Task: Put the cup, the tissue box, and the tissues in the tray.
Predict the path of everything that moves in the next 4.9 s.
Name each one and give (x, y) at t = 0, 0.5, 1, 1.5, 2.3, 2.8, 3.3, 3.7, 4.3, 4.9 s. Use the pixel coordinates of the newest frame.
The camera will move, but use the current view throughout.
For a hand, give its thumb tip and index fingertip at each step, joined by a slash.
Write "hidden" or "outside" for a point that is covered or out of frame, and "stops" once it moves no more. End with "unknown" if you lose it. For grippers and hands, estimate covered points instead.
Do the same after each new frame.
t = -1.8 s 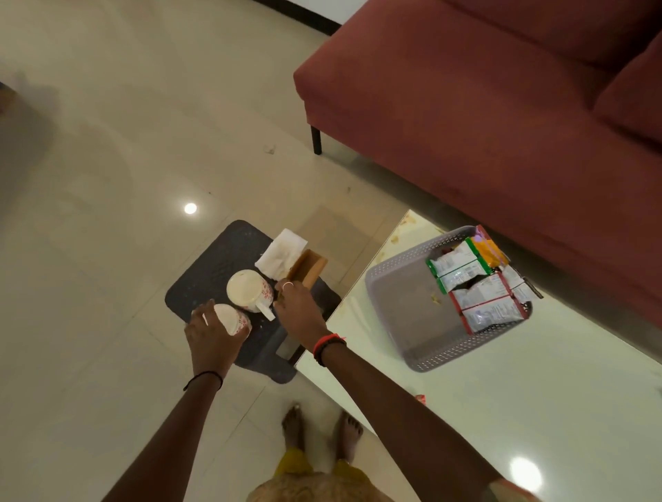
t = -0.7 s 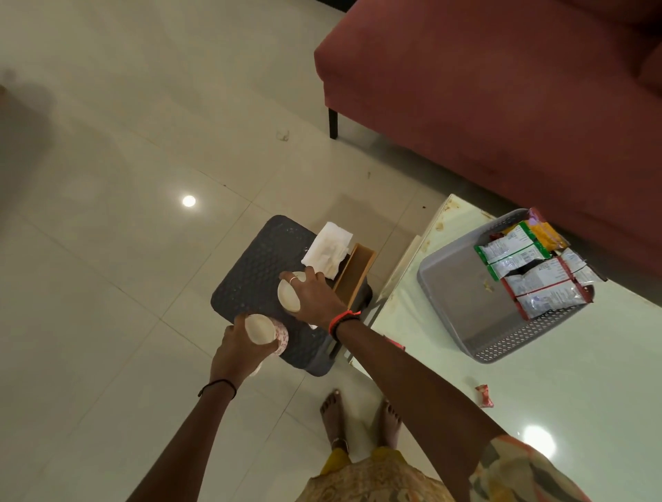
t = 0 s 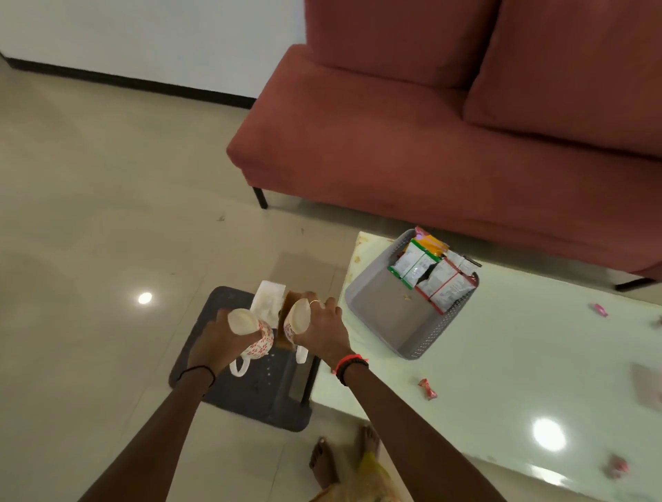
white mug with red pattern: (251, 332) (371, 279) (396, 280) (401, 280) (404, 276) (397, 276) stops
white mug with red pattern: (297, 322) (408, 291) (423, 295) (420, 298) (419, 295) (431, 292) (427, 298) stops
wooden tissue holder: (289, 314) (289, 314) (289, 314) (289, 314) (289, 314) (289, 314) (295, 308) (291, 320) (323, 311) (388, 309)
left hand: (267, 332)/(239, 312) (385, 286)/(365, 257) (407, 291)/(394, 262) (411, 290)/(398, 261) (413, 288)/(401, 256) (393, 261)/(381, 249) (312, 313)/(284, 300) (297, 332)/(282, 322) (313, 318)/(311, 298) (372, 300)/(386, 286)
right hand: (294, 331)/(312, 296) (401, 301)/(424, 275) (416, 301)/(437, 284) (412, 300)/(433, 287) (411, 298)/(436, 285) (408, 297)/(431, 271) (343, 293)/(329, 278) (307, 303)/(282, 294) (342, 308)/(334, 295) (397, 319)/(405, 310)

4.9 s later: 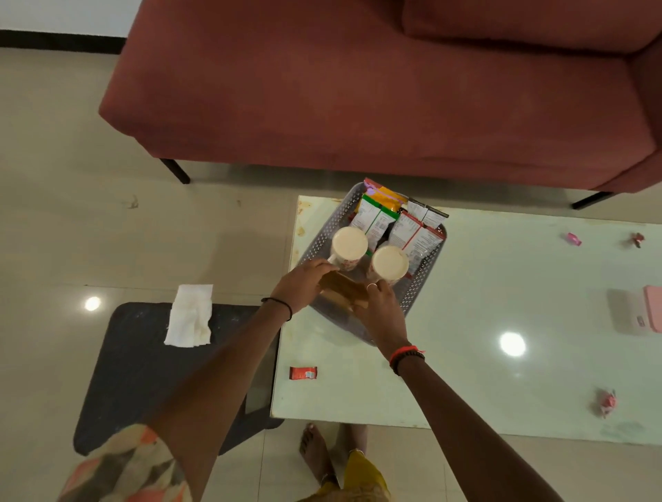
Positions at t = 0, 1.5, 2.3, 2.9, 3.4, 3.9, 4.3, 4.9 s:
white tissues: (190, 315) (179, 308) (197, 314) (237, 292) (334, 272) (334, 286) (339, 297) (339, 294)
left hand: (321, 286)/(337, 265) (204, 294)/(207, 284) (187, 318)/(178, 331) (230, 293)/(220, 282) (316, 283)/(304, 259) (328, 297)/(333, 270) (325, 290)/(329, 278) (322, 282)/(328, 274)
right hand: (357, 304)/(364, 289) (275, 293)/(277, 297) (185, 320)/(207, 305) (233, 296)/(237, 290) (333, 280)/(346, 258) (347, 295)/(347, 275) (354, 307)/(356, 297) (362, 301)/(359, 292)

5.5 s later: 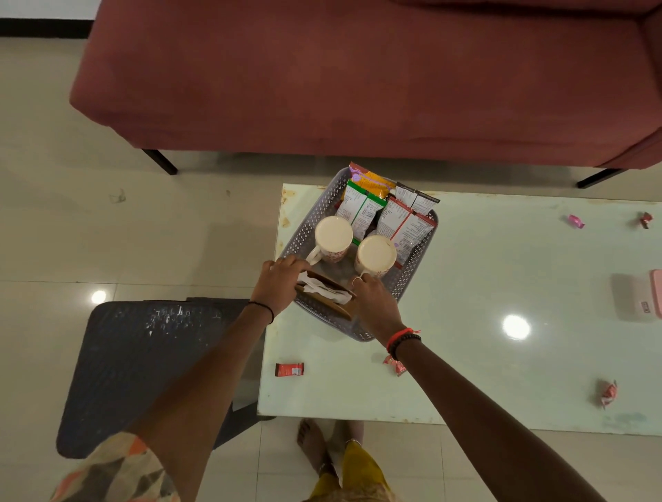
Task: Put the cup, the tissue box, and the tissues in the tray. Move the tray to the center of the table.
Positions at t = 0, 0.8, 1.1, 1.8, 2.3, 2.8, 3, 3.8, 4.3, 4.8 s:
white mug with red pattern: (333, 238) (333, 238) (333, 236) (332, 236) (333, 248) (359, 262) (388, 274) (576, 303) (568, 271) (528, 253)
white mug with red pattern: (375, 256) (375, 256) (376, 256) (373, 256) (369, 280) (388, 311) (413, 330) (577, 379) (572, 329) (531, 301)
wooden tissue holder: (327, 294) (327, 294) (327, 294) (324, 294) (311, 307) (312, 315) (330, 326) (461, 330) (474, 296) (450, 276)
white tissues: (325, 289) (320, 287) (321, 288) (317, 287) (302, 298) (304, 305) (324, 313) (466, 317) (479, 287) (453, 268)
grey perforated plastic tray: (358, 254) (356, 254) (358, 255) (355, 255) (353, 275) (373, 300) (399, 318) (572, 359) (569, 311) (529, 284)
left hand: (288, 278)/(306, 261) (293, 294)/(304, 300) (294, 293)/(302, 303) (300, 306)/(302, 307) (284, 311)/(287, 315) (283, 315)/(282, 322) (301, 327)/(297, 330) (460, 318)/(453, 323) (476, 284)/(472, 289) (451, 265)/(452, 267)
right hand: (355, 295)/(354, 284) (398, 167)/(394, 172) (385, 171)/(387, 181) (386, 174)/(387, 184) (408, 197)/(407, 205) (466, 234)/(461, 243) (508, 255)/(502, 260) outside outside (624, 276)/(613, 274)

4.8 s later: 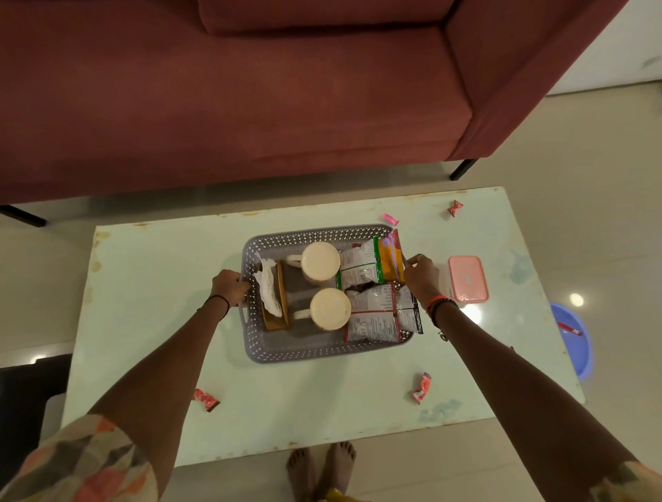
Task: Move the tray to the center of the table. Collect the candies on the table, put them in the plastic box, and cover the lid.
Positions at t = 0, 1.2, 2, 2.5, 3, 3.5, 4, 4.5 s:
clear plastic box: (454, 283) (454, 283) (454, 283) (457, 288) (454, 288) (457, 297) stops
left hand: (247, 287)/(250, 289) (272, 305)/(262, 292) (457, 303)/(445, 291) (457, 286)/(441, 284) (478, 302)/(482, 311) (456, 294)/(439, 281) (455, 297)/(441, 291) (454, 297)/(440, 293)
right hand: (410, 270)/(406, 269) (447, 305)/(436, 308) (520, 315)/(511, 309) (482, 274)/(488, 264) (492, 286)/(485, 278) (487, 285)/(492, 281) (484, 287)/(495, 285) (483, 285)/(504, 273)

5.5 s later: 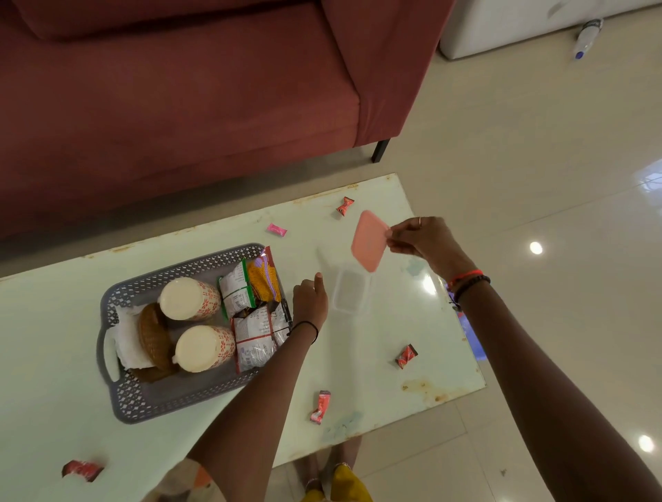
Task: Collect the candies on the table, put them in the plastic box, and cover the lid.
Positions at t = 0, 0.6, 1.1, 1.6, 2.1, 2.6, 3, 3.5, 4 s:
red twist-wrapped candy: (83, 470) (83, 470) (83, 470) (83, 470) (83, 470) (83, 470) (72, 469) (83, 464) (222, 421)
left hand: (315, 273)/(316, 289) (322, 272)/(320, 283) (325, 268)/(323, 278) (264, 318)/(269, 315) (129, 425)/(145, 416) outside outside outside outside/(85, 495)
right hand: (389, 236)/(389, 236) (370, 250)/(370, 250) (366, 259)/(367, 253) (299, 316)/(305, 316) (194, 406)/(190, 410) (84, 483)/(84, 481) (68, 485)/(66, 463) (87, 472)/(81, 467) (218, 438)/(216, 426)

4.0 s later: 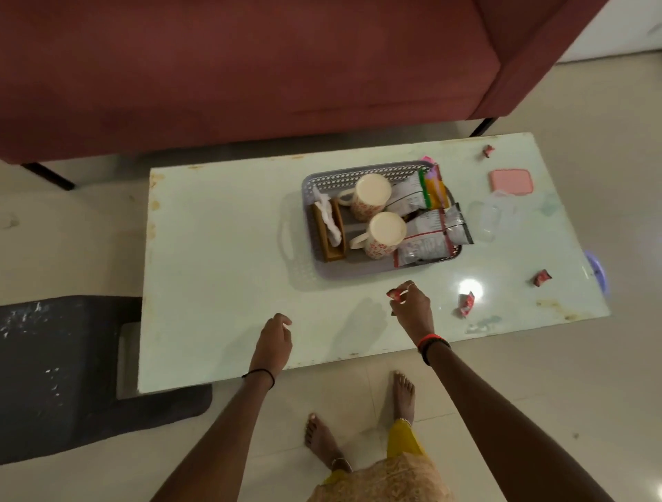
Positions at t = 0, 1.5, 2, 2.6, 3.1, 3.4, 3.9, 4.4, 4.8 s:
red twist-wrapped candy: (396, 295) hidden (534, 273) (531, 268) (519, 204) (509, 207) hidden hidden hidden
red and pink wrapped candy: (467, 303) hidden (488, 218) (492, 223) stops
dark red wrapped candy: (542, 277) (540, 272) (522, 281) (526, 274) (513, 203) (505, 206) hidden hidden hidden
left hand: (282, 331)/(290, 327) (487, 278)/(483, 278) (502, 212)/(501, 213) (495, 194)/(484, 199) (485, 200)/(477, 206) (484, 197)/(478, 202) (504, 184)/(499, 188) (447, 160)/(449, 157) (433, 161)/(430, 154)
right hand: (399, 303)/(395, 295) (551, 273)/(548, 274) (533, 275)/(534, 267) (533, 267)/(531, 265) (522, 205)/(519, 202) (516, 201)/(514, 195) (548, 206)/(538, 205) (537, 163)/(523, 158) (510, 153)/(493, 138)

